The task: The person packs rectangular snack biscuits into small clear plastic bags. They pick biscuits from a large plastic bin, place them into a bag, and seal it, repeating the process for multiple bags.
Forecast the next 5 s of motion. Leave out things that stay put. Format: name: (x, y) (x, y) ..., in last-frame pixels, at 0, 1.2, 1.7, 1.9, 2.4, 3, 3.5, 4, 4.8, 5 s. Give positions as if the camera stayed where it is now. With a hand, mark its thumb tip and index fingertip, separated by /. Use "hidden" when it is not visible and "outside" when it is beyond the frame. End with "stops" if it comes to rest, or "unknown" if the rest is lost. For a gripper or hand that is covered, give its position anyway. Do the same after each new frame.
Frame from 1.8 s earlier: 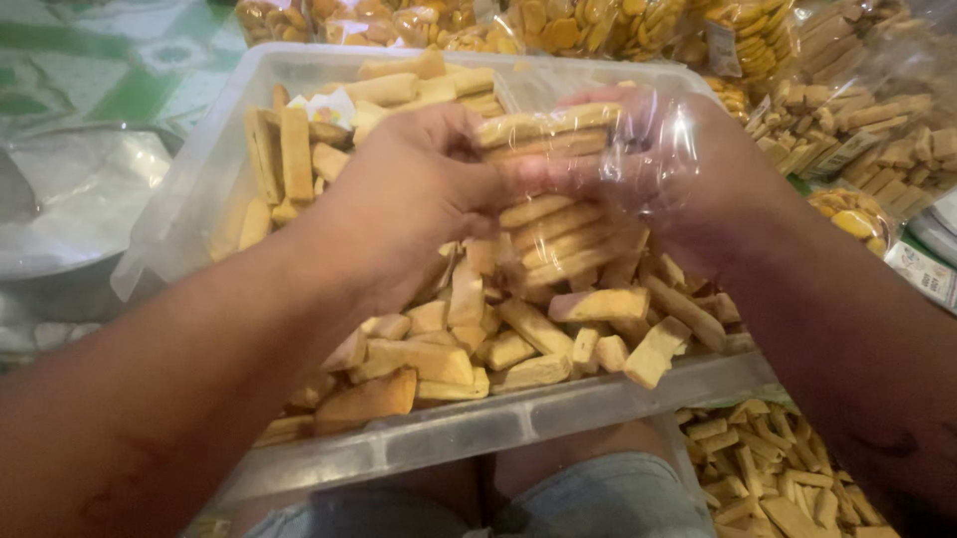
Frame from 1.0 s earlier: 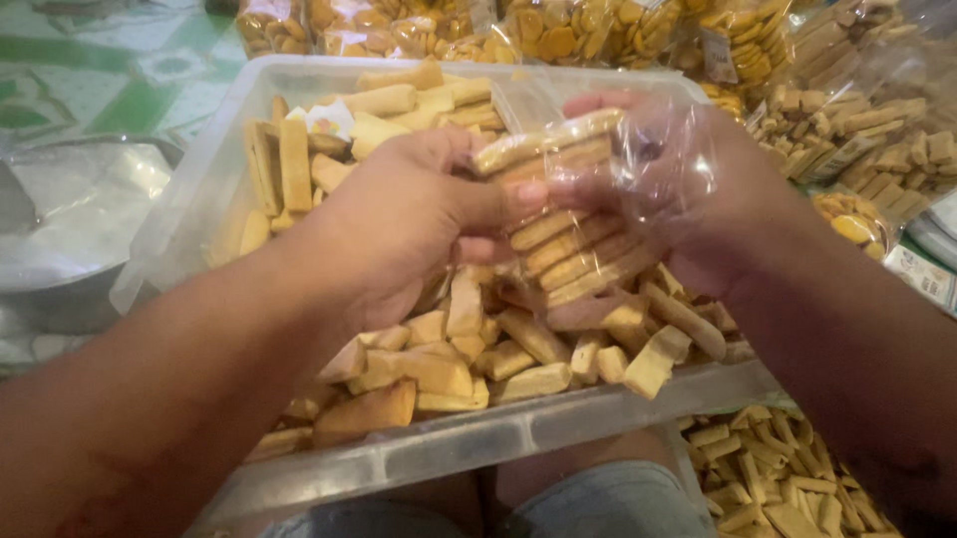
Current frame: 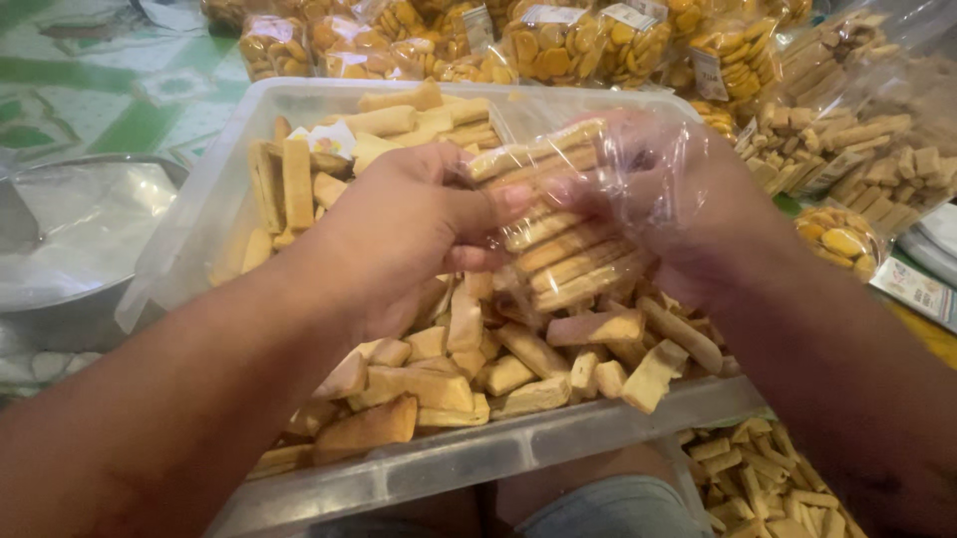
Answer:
clear plastic bag of rectangular biscuits: (568, 209) (503, 171) (456, 125) (458, 147) (467, 161) (504, 183) (481, 221) (471, 128) (529, 191) (530, 200)
rectangular biscuit stick: hidden (569, 132) (662, 171) (644, 189) (680, 94) (605, 173) (671, 181) (703, 136) (596, 161) (575, 175)
left hand: (520, 194)/(509, 197) (482, 143)/(484, 124) (440, 103)/(433, 66) (445, 136)/(439, 100) (437, 121)/(455, 121) (490, 142)/(499, 158) (489, 218)/(464, 161) (466, 80)/(473, 95) (523, 143)/(512, 126) (514, 176)/(509, 146)
right hand: (559, 175)/(557, 171) (626, 125)/(612, 128) (696, 137)/(669, 110) (674, 129)/(661, 137) (747, 110)/(722, 96) (665, 183)/(667, 169) (741, 156)/(740, 147) (778, 127)/(766, 111) (639, 183)/(655, 159) (622, 185)/(627, 162)

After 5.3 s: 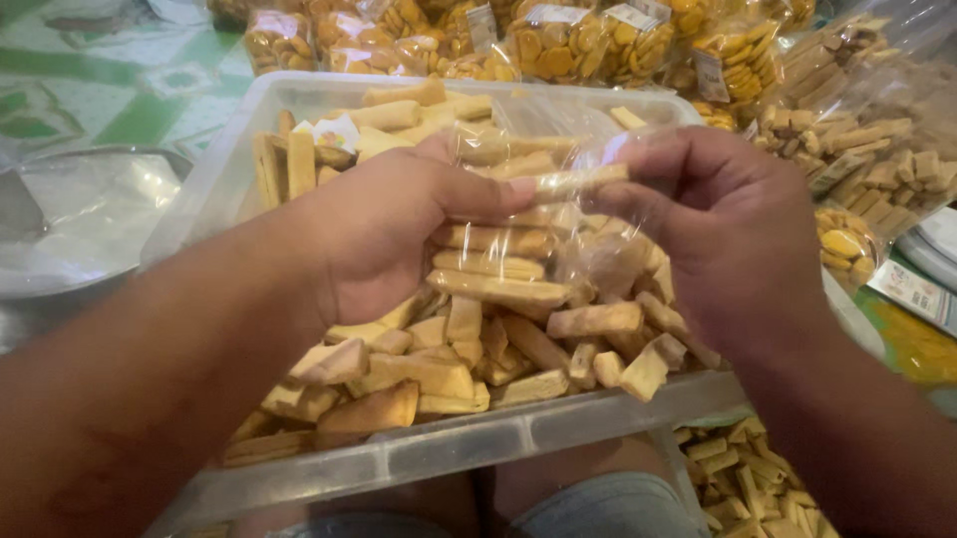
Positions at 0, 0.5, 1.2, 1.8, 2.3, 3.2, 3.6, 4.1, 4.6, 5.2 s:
clear plastic bag of rectangular biscuits: (526, 221) (524, 234) (525, 227) (523, 199) (521, 198) (506, 193) (511, 191) (503, 200) (495, 201) (481, 177)
rectangular biscuit stick: (571, 182) (561, 199) (569, 189) (580, 151) (552, 169) hidden hidden hidden hidden (598, 133)
left hand: (537, 174)/(546, 162) (505, 152)/(462, 130) (491, 117)/(462, 126) (488, 147)/(508, 165) (486, 150)/(496, 168) (453, 124)/(484, 137) (469, 124)/(498, 139) (479, 134)/(505, 154) (478, 116)/(504, 142) (438, 94)/(465, 134)
right hand: (616, 193)/(622, 178) (605, 219)/(615, 197) (617, 203)/(625, 197) (625, 180)/(637, 164) (591, 187)/(589, 161) (562, 149)/(554, 131) (555, 142)/(563, 122) (536, 160)/(556, 118) (543, 156)/(547, 142) (599, 144)/(595, 112)

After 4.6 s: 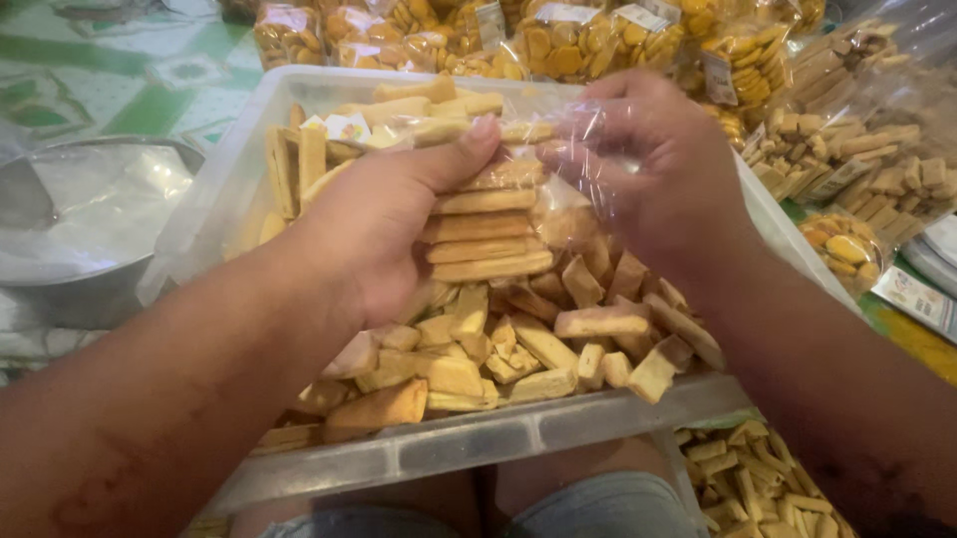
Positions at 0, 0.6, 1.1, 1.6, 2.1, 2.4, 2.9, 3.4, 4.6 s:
clear plastic bag of rectangular biscuits: (505, 202) (492, 177) (508, 206) (529, 214) (533, 221) (536, 223) (527, 226) (510, 211) (510, 195)
rectangular biscuit stick: hidden (610, 134) (605, 161) (590, 173) hidden hidden hidden hidden hidden
left hand: (490, 117)/(515, 142) (451, 94)/(476, 134) (472, 122)/(505, 158) (521, 143)/(541, 170) (530, 163)/(525, 168) (518, 162)/(534, 183) (519, 176)/(533, 187) (496, 144)/(514, 169) (483, 150)/(497, 148)
right hand: (555, 157)/(558, 142) (610, 145)/(606, 113) (642, 188)/(666, 172) (637, 194)/(643, 138) (597, 181)/(602, 177) (589, 180)/(604, 178) (582, 188)/(600, 179) (557, 219)/(552, 196) (603, 210)/(579, 190)

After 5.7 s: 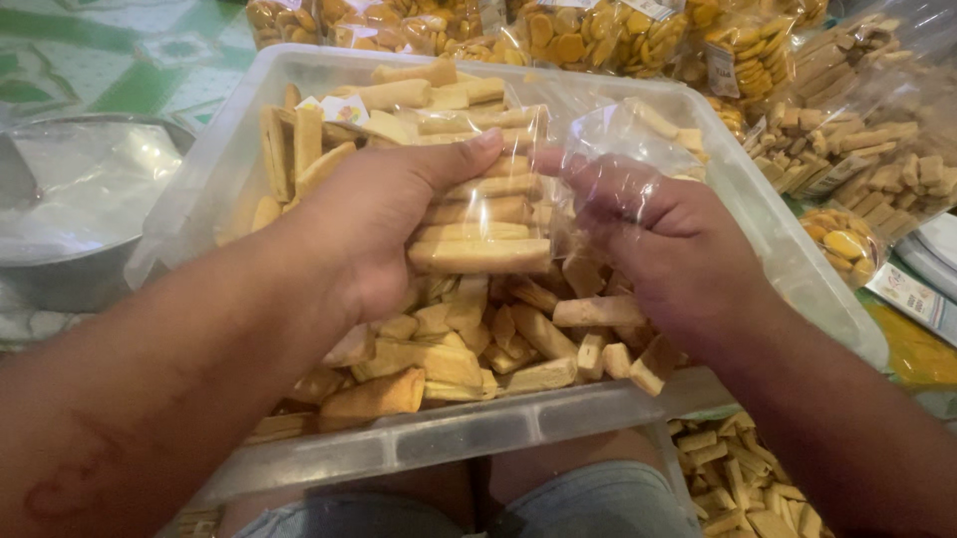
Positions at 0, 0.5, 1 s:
clear plastic bag of rectangular biscuits: (501, 191) (492, 213) (480, 228)
left hand: (494, 135)/(505, 151) (501, 152)/(508, 166) (500, 179)/(500, 178)
right hand: (582, 218)/(544, 169) (571, 244)/(536, 209) (574, 265)/(534, 241)

